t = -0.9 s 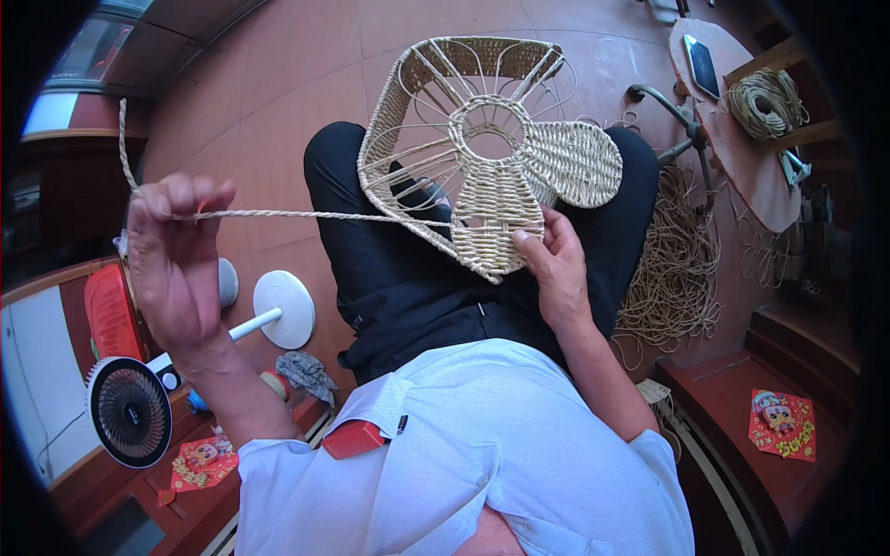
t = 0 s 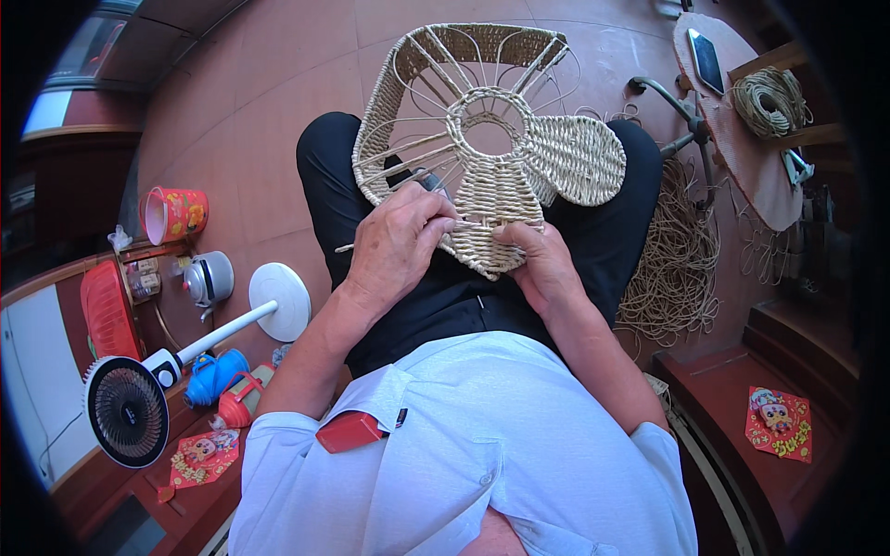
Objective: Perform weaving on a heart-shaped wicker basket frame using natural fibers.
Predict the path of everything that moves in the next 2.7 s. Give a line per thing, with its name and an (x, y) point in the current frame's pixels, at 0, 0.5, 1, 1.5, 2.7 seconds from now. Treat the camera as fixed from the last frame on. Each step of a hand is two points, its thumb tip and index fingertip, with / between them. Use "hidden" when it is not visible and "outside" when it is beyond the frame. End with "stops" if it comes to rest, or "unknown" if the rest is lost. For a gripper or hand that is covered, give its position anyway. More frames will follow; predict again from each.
twisted fiber weaving strand: (348, 247) (338, 228) (355, 212) (352, 210) (606, 234)
left hand: (444, 223)/(444, 214) (473, 226)/(470, 215) (508, 226)/(502, 217) (503, 234)/(511, 225) (447, 225)/(453, 216)
right hand: (497, 236)/(488, 214) (499, 230)/(506, 200) (500, 237)/(511, 196) (533, 241)/(513, 210) (651, 254)/(650, 250)

